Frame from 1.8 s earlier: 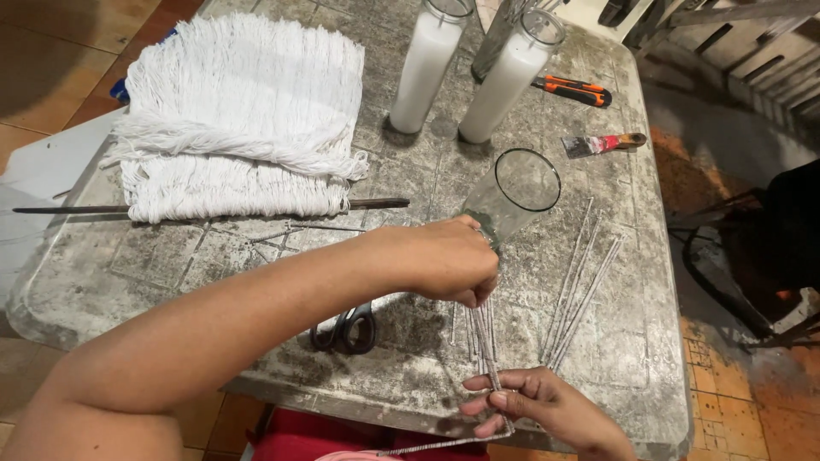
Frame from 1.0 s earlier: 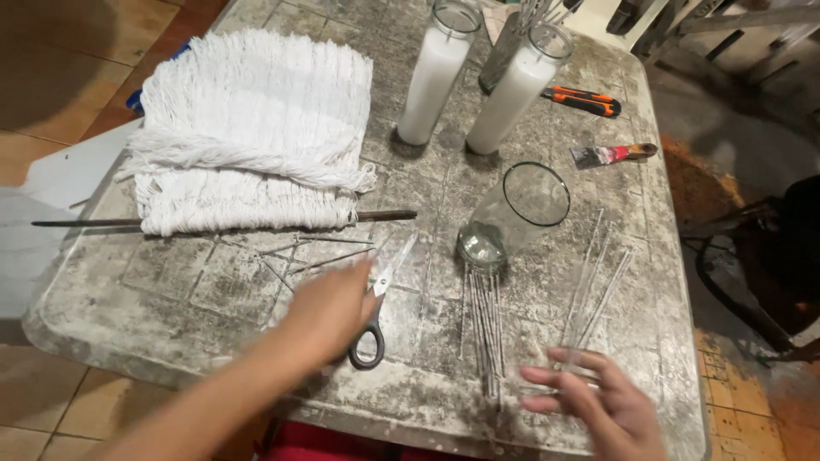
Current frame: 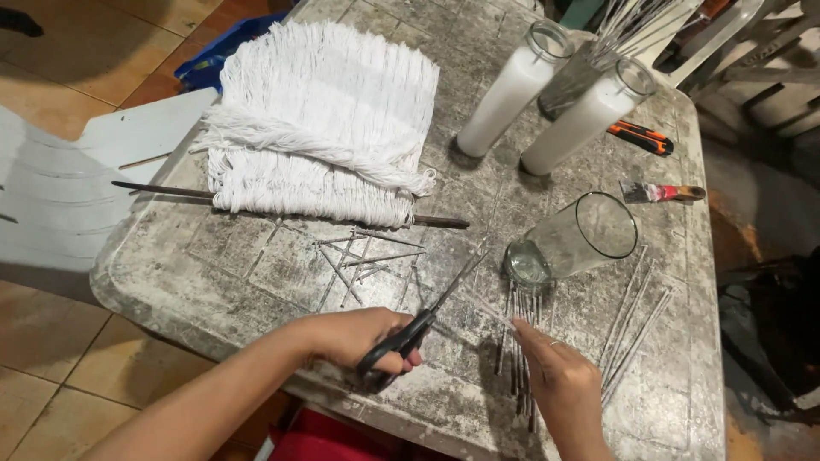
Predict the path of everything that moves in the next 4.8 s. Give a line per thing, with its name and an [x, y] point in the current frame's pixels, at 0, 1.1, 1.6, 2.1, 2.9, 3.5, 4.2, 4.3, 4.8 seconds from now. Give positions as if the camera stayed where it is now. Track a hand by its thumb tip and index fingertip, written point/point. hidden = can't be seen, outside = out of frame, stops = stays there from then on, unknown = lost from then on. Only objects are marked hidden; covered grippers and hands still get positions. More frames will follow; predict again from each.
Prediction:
black-handled scissors: [423, 320] [466, 383] [555, 424] [573, 415] [542, 379] [460, 330] [465, 322] stops
short waxed wick: [500, 319] [722, 407] outside outside [618, 416] [563, 377] [570, 381] [572, 377] [586, 382]
waxed wick: [474, 301] [707, 401] outside outside [618, 414] [566, 370] [573, 375] [574, 373] [584, 369]
waxed wick piece: hidden hidden hidden hidden hidden [518, 286] [532, 278] [567, 310] [592, 337]
left hand: [408, 369]/[416, 360] [454, 426]/[462, 416] outside/[529, 458] outside/[549, 446] [519, 425]/[529, 423] [424, 369]/[429, 336] [531, 293]/[551, 288] [574, 320]/[580, 312] [602, 351]/[593, 348]
right hand: [522, 345]/[518, 322] [658, 386]/[675, 382] [616, 442]/[625, 431] [610, 432]/[619, 422] [589, 395]/[585, 382] [566, 386]/[564, 360] [574, 384]/[569, 376] [572, 382]/[568, 376] [598, 390]/[590, 380]

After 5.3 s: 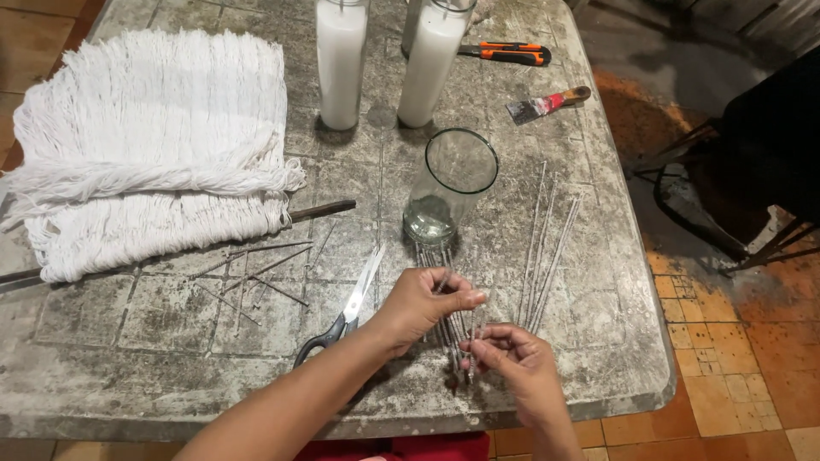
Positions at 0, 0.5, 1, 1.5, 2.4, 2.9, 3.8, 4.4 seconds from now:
short waxed wick: [473, 333] [474, 331] [477, 328] [471, 343] [478, 327] [458, 335] [477, 335] [492, 325]
waxed wick: [473, 323] [474, 321] [473, 309] [470, 333] [458, 326] [452, 320] [451, 303] hidden
waxed wick piece: [471, 307] [473, 306] [470, 290] [470, 321] [473, 320] [458, 323] [474, 330] [454, 299]
left hand: [482, 299]/[468, 299] [478, 305]/[475, 299] [457, 286]/[463, 250] [474, 317]/[471, 315] [467, 292]/[472, 306] [465, 290]/[462, 291] [440, 300]/[429, 261] [459, 269]/[476, 257]
right hand: [477, 348]/[477, 335] [479, 345]/[479, 333] [481, 352]/[484, 341] [476, 348]/[481, 341] [465, 356]/[471, 349] [458, 354]/[466, 345] [472, 347]/[483, 336] [477, 348]/[486, 337]

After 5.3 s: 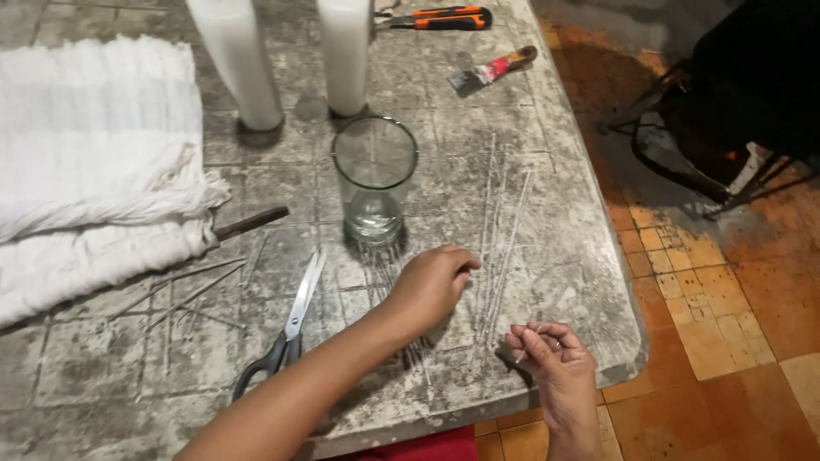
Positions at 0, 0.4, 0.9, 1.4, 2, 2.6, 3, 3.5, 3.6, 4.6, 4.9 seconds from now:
black-handled scissors: [290, 336] [290, 336] [290, 336] [290, 336] [290, 336] [290, 336] [290, 336] [290, 336] [290, 336] [287, 344] [272, 368]
short waxed wick: [528, 346] [537, 342] [475, 332] [467, 328] [476, 333] [410, 388] [405, 387] [407, 361] [411, 359] [311, 296] [371, 293]
long waxed wick: [487, 230] [488, 220] [474, 261] [478, 256] [493, 227] [398, 351] [392, 351] [398, 329] [408, 333] [297, 253] [350, 251]
left hand: [467, 276]/[478, 264] [462, 247]/[473, 197] [471, 288]/[490, 265] [462, 322]/[470, 254] [456, 421]/[467, 305] [347, 343]/[351, 343] [351, 338]/[345, 344] [351, 296]/[354, 304] [340, 297]/[355, 292] [257, 408]/[254, 326] [240, 438]/[240, 374]
right hand: [529, 335]/[537, 333] [540, 337]/[535, 325] [480, 336]/[460, 333] [461, 343]/[447, 333] [461, 376]/[447, 366] [436, 415]/[420, 414] [430, 414]/[413, 415] [407, 391]/[393, 382] [408, 382]/[393, 373] [313, 336]/[305, 339] [376, 321]/[364, 312]

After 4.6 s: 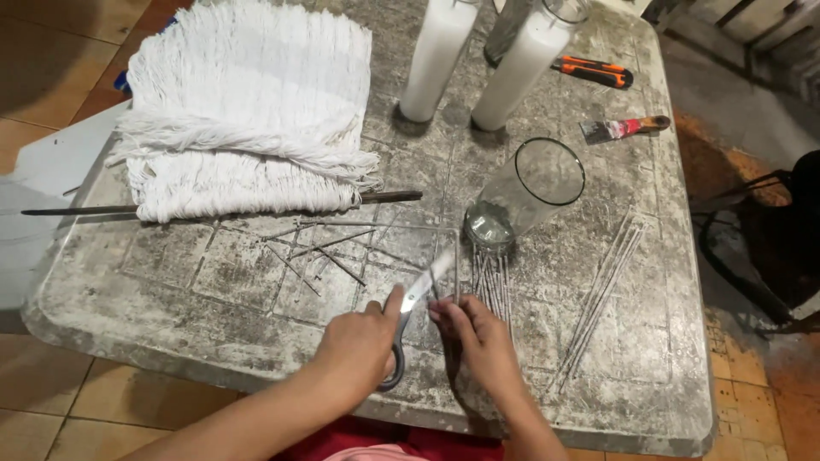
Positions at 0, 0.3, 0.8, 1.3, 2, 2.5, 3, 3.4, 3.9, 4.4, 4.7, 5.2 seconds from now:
black-handled scissors: [402, 311] [395, 326] [430, 344] [433, 339] [418, 320] [440, 300] stops
short waxed wick: [456, 275] [507, 290] [499, 322] [499, 328] [540, 336] [529, 346] [560, 357] [577, 360] [549, 342] [514, 353] [508, 350] [502, 349]
long waxed wick: [454, 234] [498, 247] [457, 292] [462, 294] [545, 329] [533, 329] [537, 304] [527, 305] [527, 305] hidden hidden hidden
waxed wick offcut: hidden hidden hidden hidden [416, 239] [416, 239] [416, 239] [416, 239] [415, 246] [501, 305] [507, 312] [501, 318]
left hand: [383, 356]/[398, 285] [381, 375]/[379, 321] [403, 402]/[422, 385] [404, 391]/[421, 374] [381, 364]/[391, 331] [532, 311]/[535, 315] [528, 307]/[532, 306] [465, 264]/[473, 259] [414, 262]/[431, 259] [488, 344]/[506, 343] [507, 287]/[508, 266] [514, 296]/[513, 291]
right hand: [450, 310]/[438, 311] [507, 316]/[493, 305] [524, 357]/[516, 321] [535, 366]/[519, 329] [534, 355]/[513, 343] [537, 356]/[512, 339] [559, 358]/[539, 344] [580, 361]/[564, 348] [543, 349]/[525, 340] [509, 363]/[497, 351] [506, 364]/[495, 349] [499, 369]/[481, 355]

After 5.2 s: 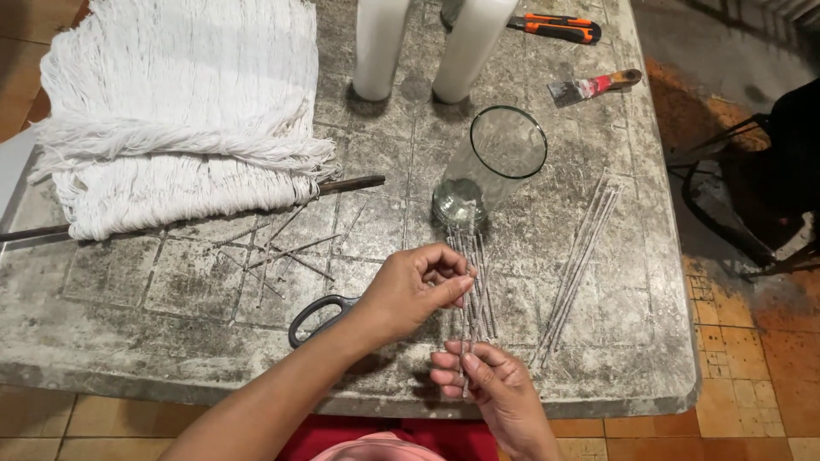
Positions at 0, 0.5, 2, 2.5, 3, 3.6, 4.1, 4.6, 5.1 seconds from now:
short waxed wick: [465, 339] [461, 335] [469, 333] [479, 335] [550, 340] [623, 379] [602, 360] [547, 344] [552, 327]
waxed wick offcut: [463, 307] [460, 300] [456, 279] [451, 259] [311, 240] stops
long waxed wick: hidden hidden hidden hidden [583, 259] [583, 259] [576, 274] [591, 240] [578, 224]
left hand: [470, 285]/[468, 279] [462, 272]/[467, 264] [464, 306]/[464, 293] [430, 298]/[440, 289] [376, 277]/[374, 253] [572, 283]/[584, 272] [583, 288]/[579, 252] [577, 314]/[597, 294] [559, 368]/[571, 280]
right hand: [467, 359]/[449, 345] [462, 362]/[445, 348] [458, 354]/[448, 345] [472, 350]/[461, 338] [551, 346]/[540, 332] [636, 369]/[618, 347] [598, 361]/[580, 350] [553, 356]/[525, 337] [534, 353]/[516, 335]

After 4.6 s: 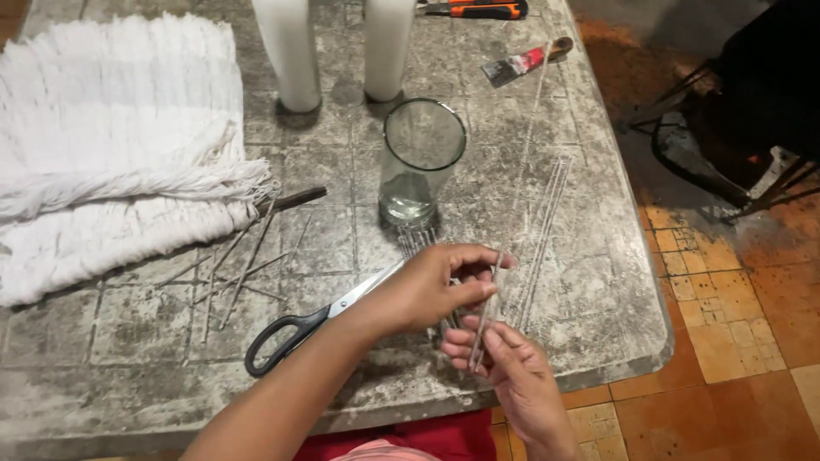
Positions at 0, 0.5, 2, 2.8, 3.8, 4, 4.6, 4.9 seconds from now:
black-handled scissors: [328, 312] [328, 312] [328, 312] [328, 312] [358, 328] [358, 327] [360, 337] [353, 339]
short waxed wick: [484, 323] [477, 306] [410, 368] [429, 348] [408, 308] [409, 311] [412, 312] [420, 308]
long waxed wick: [515, 211] [498, 198] [383, 285] [400, 282] [377, 272] [375, 279] [419, 308] [427, 303]
left hand: [492, 289]/[514, 265] [477, 346]/[481, 256] [365, 325]/[356, 332] [337, 322]/[345, 283] [289, 407]/[317, 375] [286, 407]/[318, 372] [313, 407]/[332, 403] [314, 397]/[326, 390]
right hand: [489, 334]/[465, 320] [469, 335]/[453, 319] [439, 415]/[415, 396] [429, 379]/[415, 358] [443, 349]/[430, 313] [444, 350]/[428, 316] [454, 352]/[434, 317] [454, 353]/[440, 319]

